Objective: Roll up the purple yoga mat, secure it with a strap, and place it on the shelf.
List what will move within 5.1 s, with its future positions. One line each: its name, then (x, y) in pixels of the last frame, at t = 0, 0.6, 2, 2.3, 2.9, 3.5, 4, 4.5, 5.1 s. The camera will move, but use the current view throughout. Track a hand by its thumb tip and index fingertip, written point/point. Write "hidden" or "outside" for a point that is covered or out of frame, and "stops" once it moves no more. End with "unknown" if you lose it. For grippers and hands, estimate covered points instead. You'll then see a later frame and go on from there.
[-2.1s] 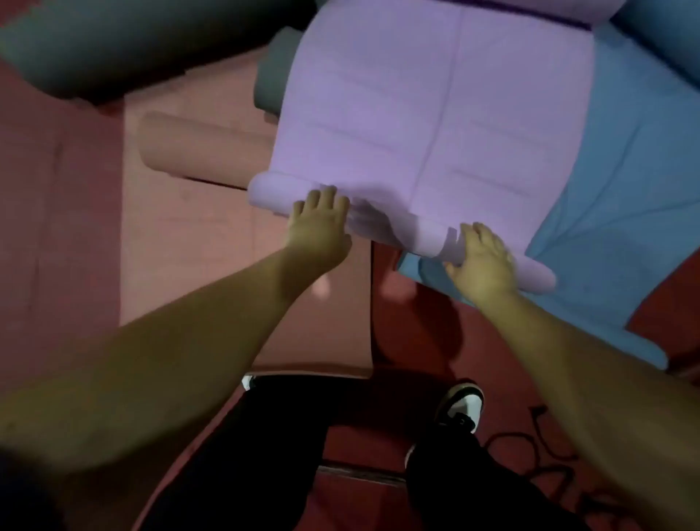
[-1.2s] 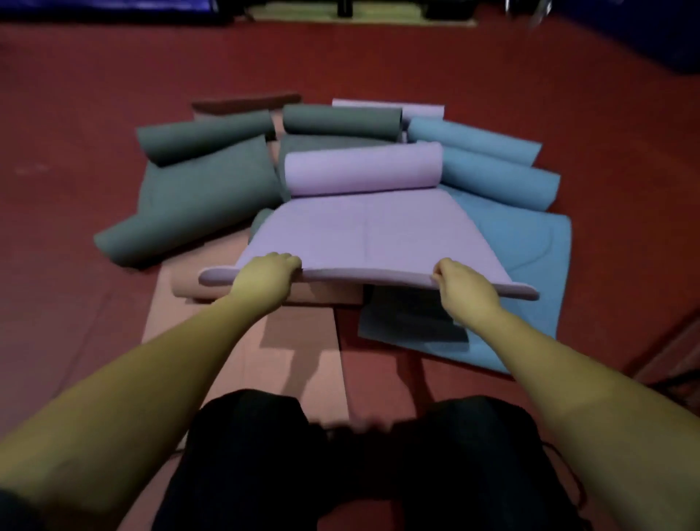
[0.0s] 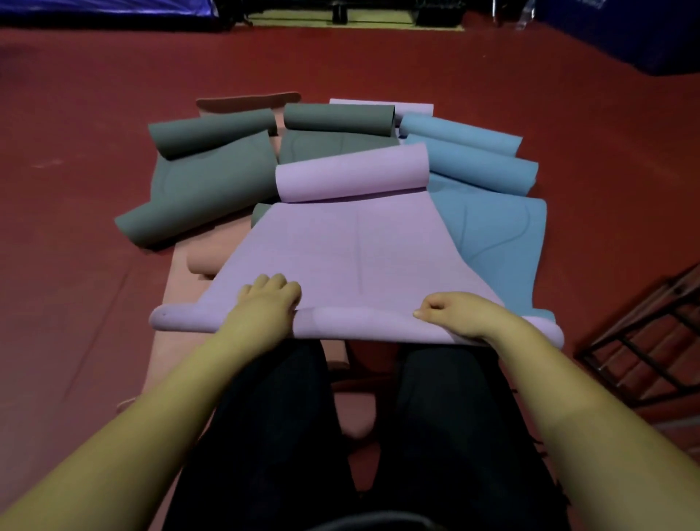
left hand: (283, 307)/(286, 303) (311, 335)/(285, 335) (295, 306)/(286, 312) (307, 290)/(286, 312) (303, 292)/(289, 310) (298, 273)/(288, 277) (294, 312)/(300, 290) (304, 298)/(280, 323) (308, 274)/(289, 294)
right hand: (415, 312)/(427, 323) (411, 299)/(429, 314) (407, 312)/(425, 322) (404, 309)/(422, 319) (410, 291)/(431, 316) (418, 282)/(433, 297) (413, 300)/(427, 313) (406, 306)/(424, 304) (416, 304)/(440, 317)

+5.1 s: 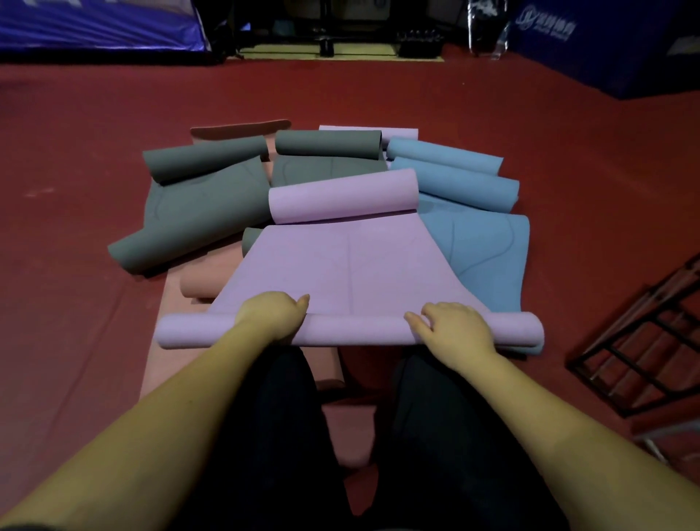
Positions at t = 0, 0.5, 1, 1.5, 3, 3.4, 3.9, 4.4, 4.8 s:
left hand: (304, 293)/(285, 313) (296, 304)/(278, 311) (295, 304)/(276, 333) (302, 300)/(284, 327) (306, 292)/(288, 320) (308, 298)/(301, 292) (302, 294)/(289, 309) (305, 297)/(292, 306) (296, 275)/(285, 293)
right hand: (409, 318)/(432, 330) (407, 310)/(428, 321) (401, 315)/(418, 316) (412, 318)/(421, 325) (408, 315)/(424, 319) (405, 290)/(419, 307) (408, 301)/(425, 299) (405, 291)/(427, 310) (394, 300)/(420, 311)

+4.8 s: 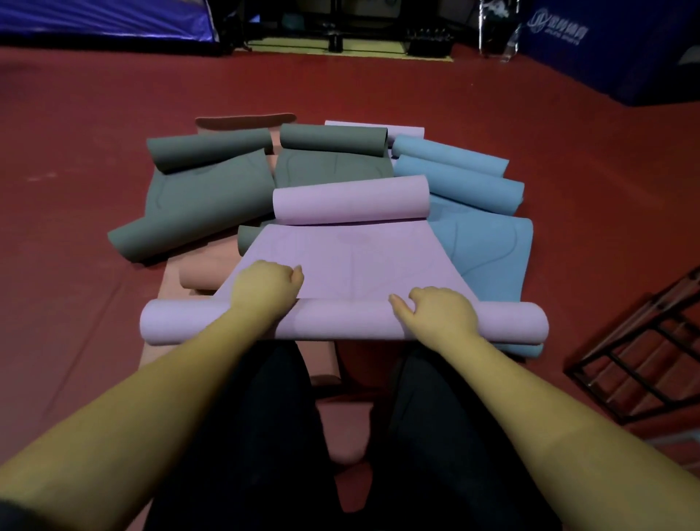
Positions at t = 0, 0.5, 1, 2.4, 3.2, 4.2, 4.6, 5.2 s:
purple yoga mat: (350, 269) (353, 268) (351, 280) (351, 278) (350, 281) (357, 289) (353, 284) (351, 282)
left hand: (295, 268)/(283, 286) (301, 279)/(282, 299) (300, 283)/(276, 300) (296, 281)/(279, 300) (304, 283)/(291, 288) (309, 283)/(286, 302) (305, 285)/(291, 287) (302, 266)/(287, 285)
right hand: (393, 297)/(419, 309) (391, 284)/(415, 293) (396, 287)/(410, 300) (398, 286)/(420, 295) (399, 312)/(416, 316) (397, 290)/(414, 288) (409, 271)/(421, 292) (391, 289)/(410, 300)

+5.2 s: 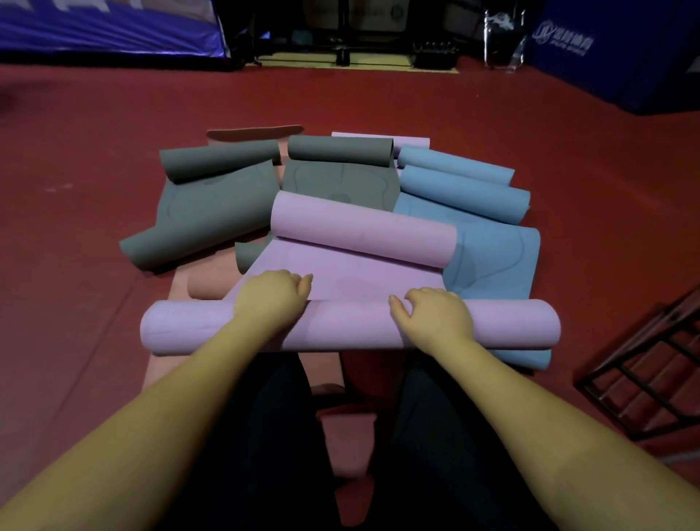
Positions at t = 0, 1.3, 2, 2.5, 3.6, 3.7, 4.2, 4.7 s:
purple yoga mat: (354, 291) (354, 315) (347, 309) (351, 309) (342, 325) (343, 323) (342, 319) (338, 334)
left hand: (305, 274)/(291, 293) (310, 291)/(296, 294) (305, 267)/(293, 289) (310, 288)/(289, 306) (311, 287)/(298, 294) (301, 270)/(291, 288) (311, 353)/(304, 286) (298, 361)/(298, 302)
right hand: (393, 298)/(413, 309) (401, 275)/(414, 298) (394, 290)/(409, 302) (386, 284)/(406, 287) (404, 289)/(419, 303) (405, 286)/(417, 300) (400, 282)/(417, 293) (392, 298)/(399, 305)

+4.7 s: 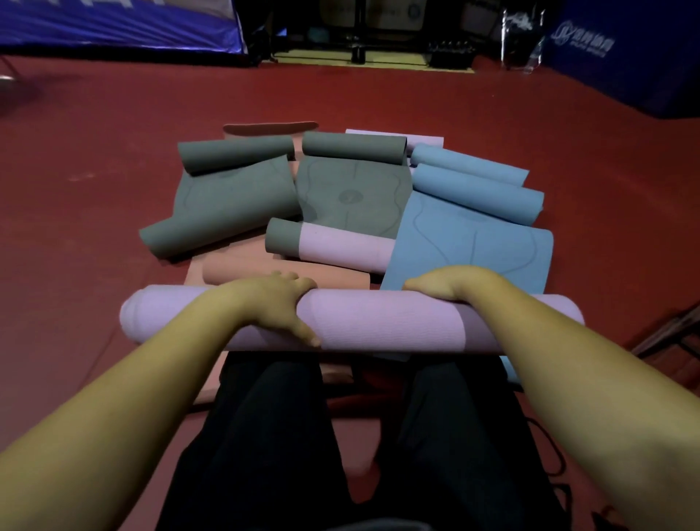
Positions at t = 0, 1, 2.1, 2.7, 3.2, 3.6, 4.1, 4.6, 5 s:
purple yoga mat: (353, 320) (353, 304) (344, 321) (343, 310) (349, 306) (354, 305) (352, 322) (347, 309) (348, 306)
left hand: (316, 342)/(315, 288) (345, 325)/(343, 286) (330, 349)/(332, 298) (331, 322)/(337, 300) (343, 304)/(332, 273) (330, 339)/(327, 272) (330, 351)/(325, 301) (330, 319)/(333, 299) (345, 298)/(334, 280)
right hand: (406, 287)/(413, 294) (411, 280)/(429, 292) (405, 282)/(416, 287) (406, 284)/(429, 292) (405, 272)/(425, 286) (405, 268)/(422, 281) (402, 284)/(412, 293) (405, 272)/(423, 289) (403, 271)/(421, 286)

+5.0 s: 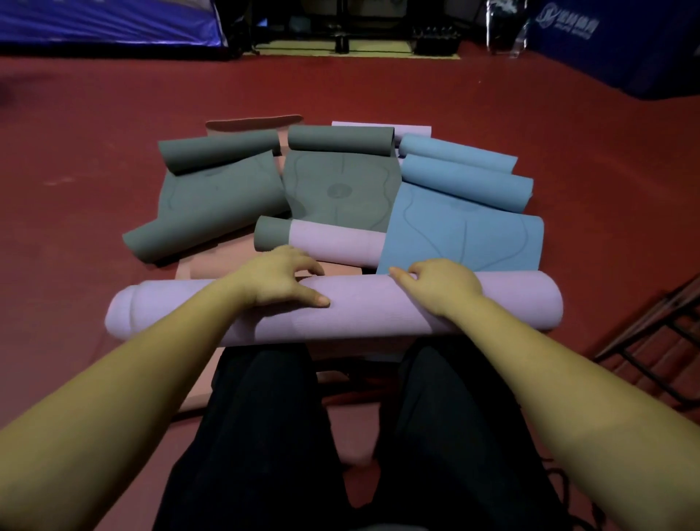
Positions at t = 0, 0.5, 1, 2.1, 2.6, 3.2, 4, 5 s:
left hand: (333, 301)/(322, 281) (312, 337)/(315, 270) (314, 352)/(316, 290) (315, 355)/(308, 281) (312, 336)/(314, 264) (312, 328)/(321, 291) (314, 348)/(309, 273) (309, 324)/(320, 277)
right hand: (393, 268)/(412, 282) (388, 260)/(412, 267) (383, 264)/(396, 280) (385, 261)/(404, 276) (384, 252)/(407, 255) (392, 251)/(406, 268) (384, 259)/(401, 266) (389, 246)/(406, 266)

